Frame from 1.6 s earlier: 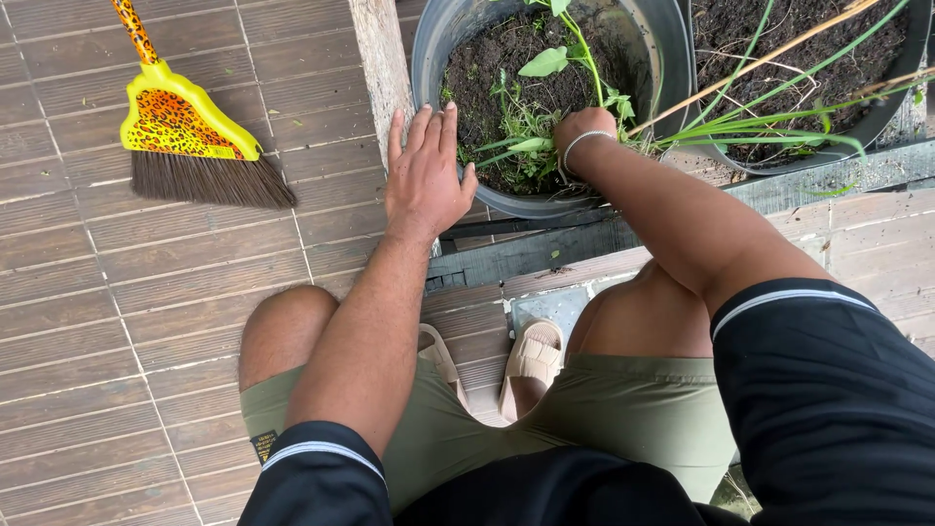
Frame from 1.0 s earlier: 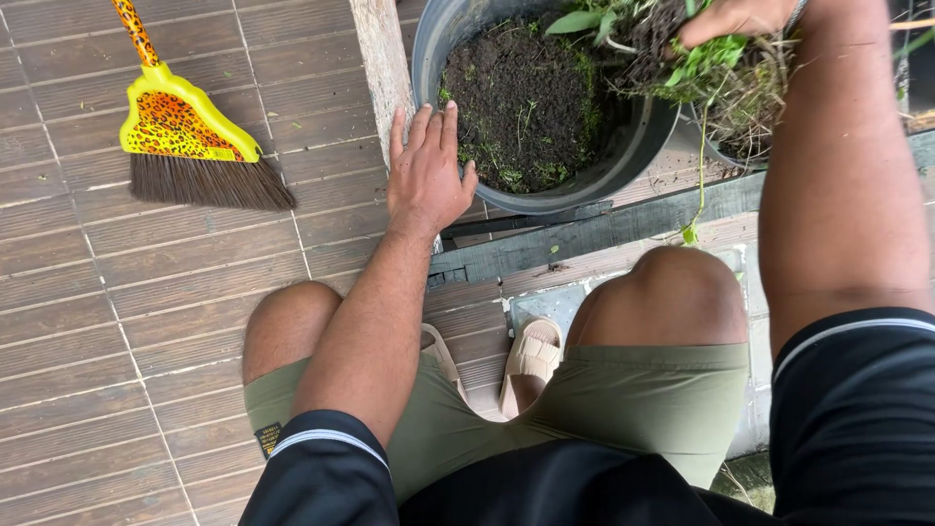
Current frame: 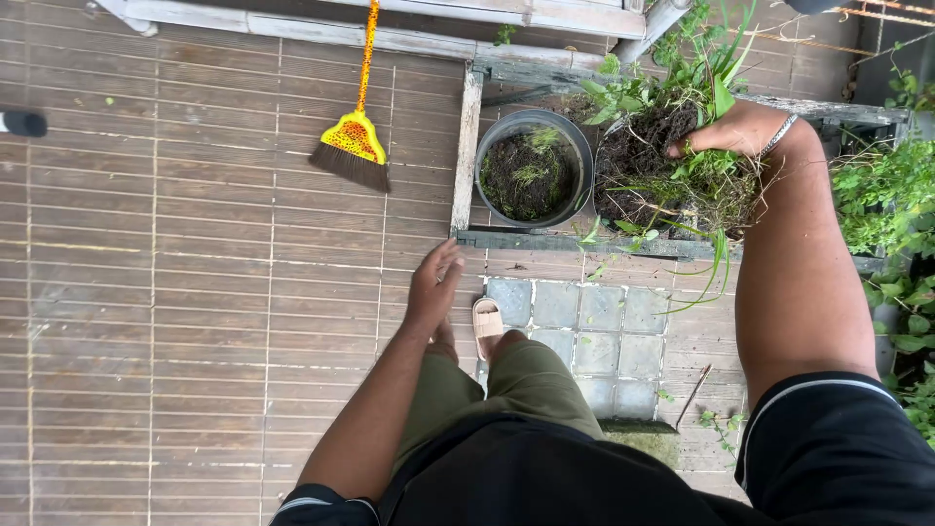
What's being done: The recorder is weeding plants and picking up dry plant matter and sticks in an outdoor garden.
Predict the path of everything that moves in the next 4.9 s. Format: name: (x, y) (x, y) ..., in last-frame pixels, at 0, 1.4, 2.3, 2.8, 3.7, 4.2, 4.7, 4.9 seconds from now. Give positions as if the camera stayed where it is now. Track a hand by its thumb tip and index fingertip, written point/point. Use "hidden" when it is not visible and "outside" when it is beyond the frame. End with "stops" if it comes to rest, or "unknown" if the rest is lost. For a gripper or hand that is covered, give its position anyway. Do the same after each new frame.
clump of weeds and grass with dark soil: (669, 149) outside outside outside outside outside outside outside
left hand: (461, 261)/(454, 240) outside outside outside outside outside outside outside
right hand: (687, 143)/(682, 148) outside outside outside outside outside outside outside

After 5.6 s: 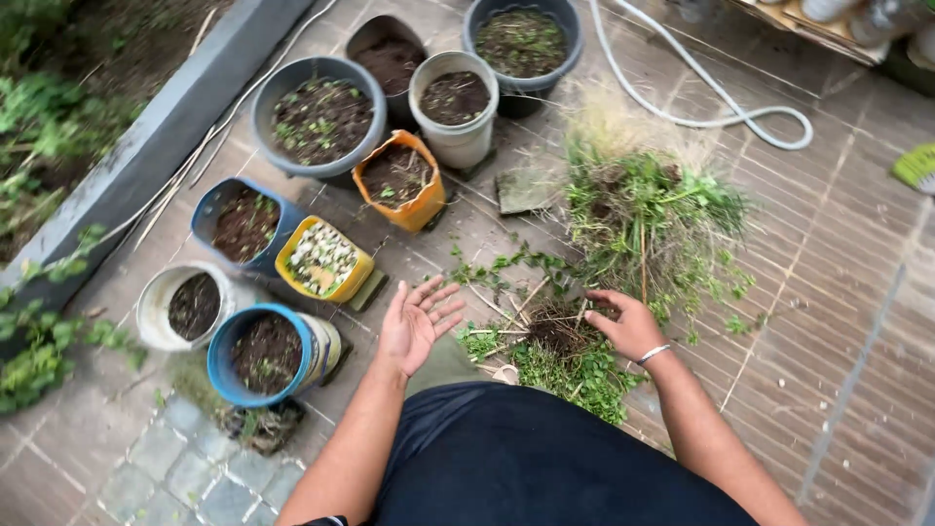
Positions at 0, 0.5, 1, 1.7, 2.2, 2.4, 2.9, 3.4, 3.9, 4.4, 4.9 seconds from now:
left hand: (400, 284)/(444, 280) (279, 500)/(292, 474) outside outside outside outside outside outside outside outside outside
right hand: (585, 317)/(586, 297) (458, 348)/(448, 330) (282, 510)/(263, 490) outside outside outside outside outside outside outside outside

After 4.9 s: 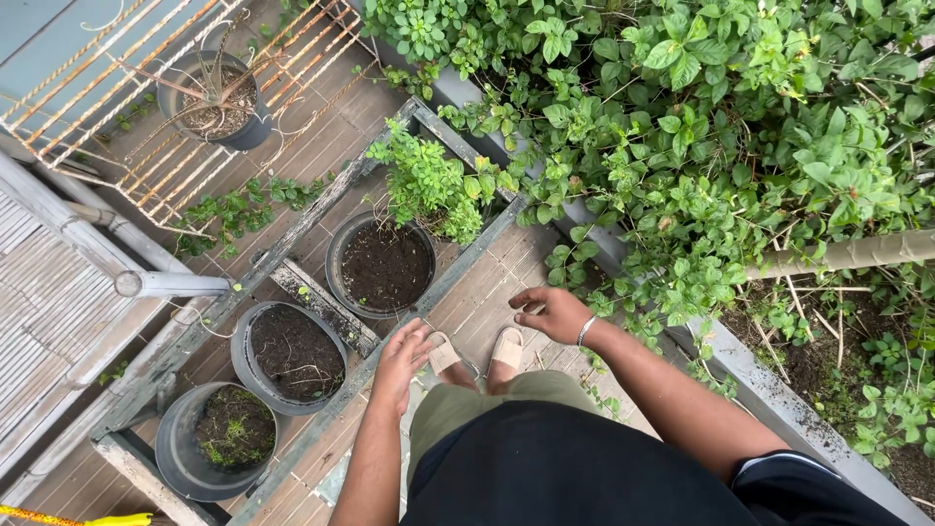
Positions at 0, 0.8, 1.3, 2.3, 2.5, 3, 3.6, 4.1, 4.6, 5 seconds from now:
bushy light-green leafy plant with roots: (434, 184) (434, 184) (434, 184) (487, 192) (489, 194) (486, 188) (450, 194) (489, 171) (500, 184) (501, 184)
left hand: (417, 332)/(420, 320) (478, 269)/(467, 262) (495, 283)/(493, 262) (498, 279)/(492, 260) (498, 279)/(492, 259) (498, 278)/(492, 258) (498, 280)/(494, 260) (494, 279)/(493, 258) stops
right hand: (518, 317)/(513, 303) (472, 241)/(463, 242) (469, 236)/(459, 231) (477, 232)/(481, 230) (476, 239)/(486, 233) (501, 215)/(501, 213) (466, 222)/(442, 219) (469, 204)/(474, 199) (477, 223)/(482, 219) (491, 228)/(497, 223)

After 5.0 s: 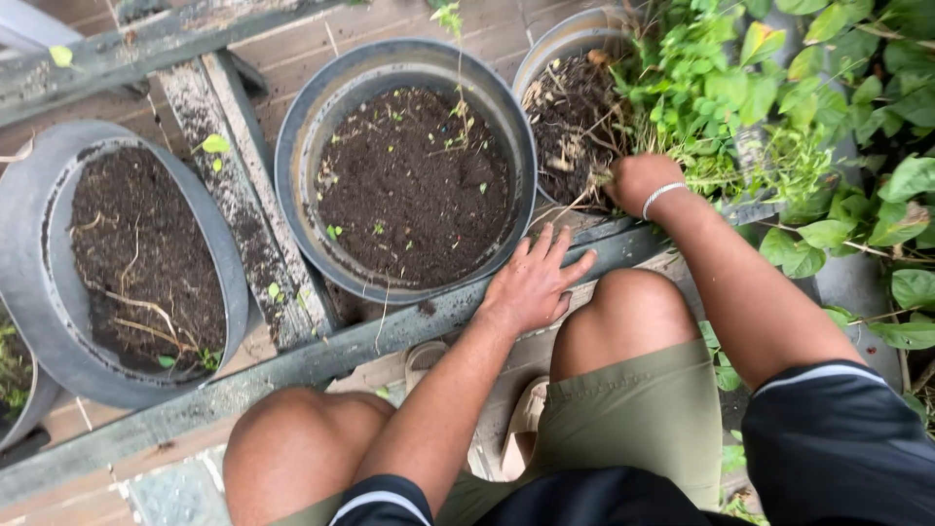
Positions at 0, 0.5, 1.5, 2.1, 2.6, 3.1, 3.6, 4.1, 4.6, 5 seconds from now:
bushy light-green leafy plant with roots: (694, 110) (696, 99) (686, 62) (678, 116) (673, 129) (686, 77) (688, 94) (694, 88) (702, 104) (724, 156)
right hand: (606, 191)/(623, 188) (646, 169)/(659, 160) (709, 75)/(743, 67) (580, 216)/(591, 119) (619, 187)/(621, 184) (650, 109)/(682, 91) (621, 116)/(584, 74) (629, 116)/(606, 63) (640, 136)/(648, 136) (647, 196)/(662, 191)

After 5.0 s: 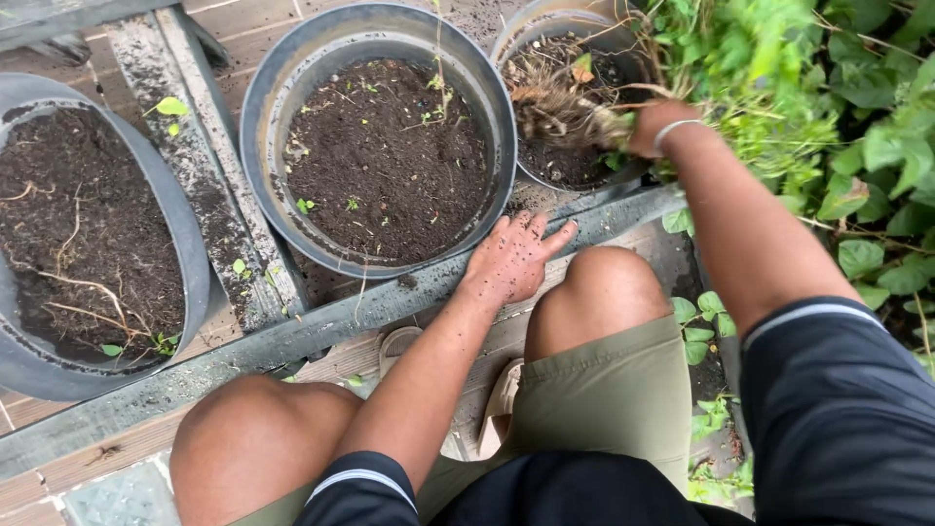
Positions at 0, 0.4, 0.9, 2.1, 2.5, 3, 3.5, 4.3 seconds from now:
bushy light-green leafy plant with roots: (709, 91) (702, 98) (722, 43) (795, 8) hidden hidden hidden hidden
left hand: (537, 261)/(575, 225) (537, 261)/(577, 221) (531, 264)/(568, 224) (579, 300)/(564, 225) (516, 442)/(393, 256) unknown
right hand: (629, 145)/(644, 136) (614, 149)/(629, 150) outside/(690, 19) (624, 91)/(648, 82) (666, 179)/(738, 129) unknown

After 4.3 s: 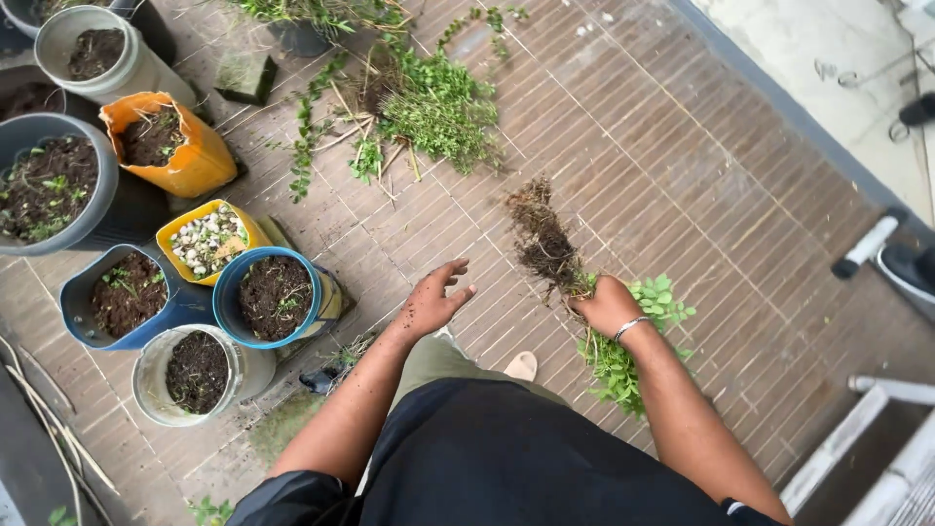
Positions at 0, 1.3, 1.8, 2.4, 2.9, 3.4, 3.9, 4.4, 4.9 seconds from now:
bushy light-green leafy plant with roots: (592, 292) outside outside outside outside hidden hidden hidden hidden
left hand: (477, 292)/(468, 260) (483, 16)/(479, 16) (439, 6)/(410, 1) (446, 200)/(409, 192) (557, 372)/(550, 383) (629, 384)/(611, 415) (679, 400)/(666, 425) (638, 489)/(635, 519) (626, 517)/outside
right hand: (571, 299)/(594, 298) outside outside (475, 25)/(473, 9) (448, 162)/(424, 153) (484, 225)/(455, 227) (475, 295)/(447, 298) (452, 415)/(424, 424) (378, 484)/(359, 487)

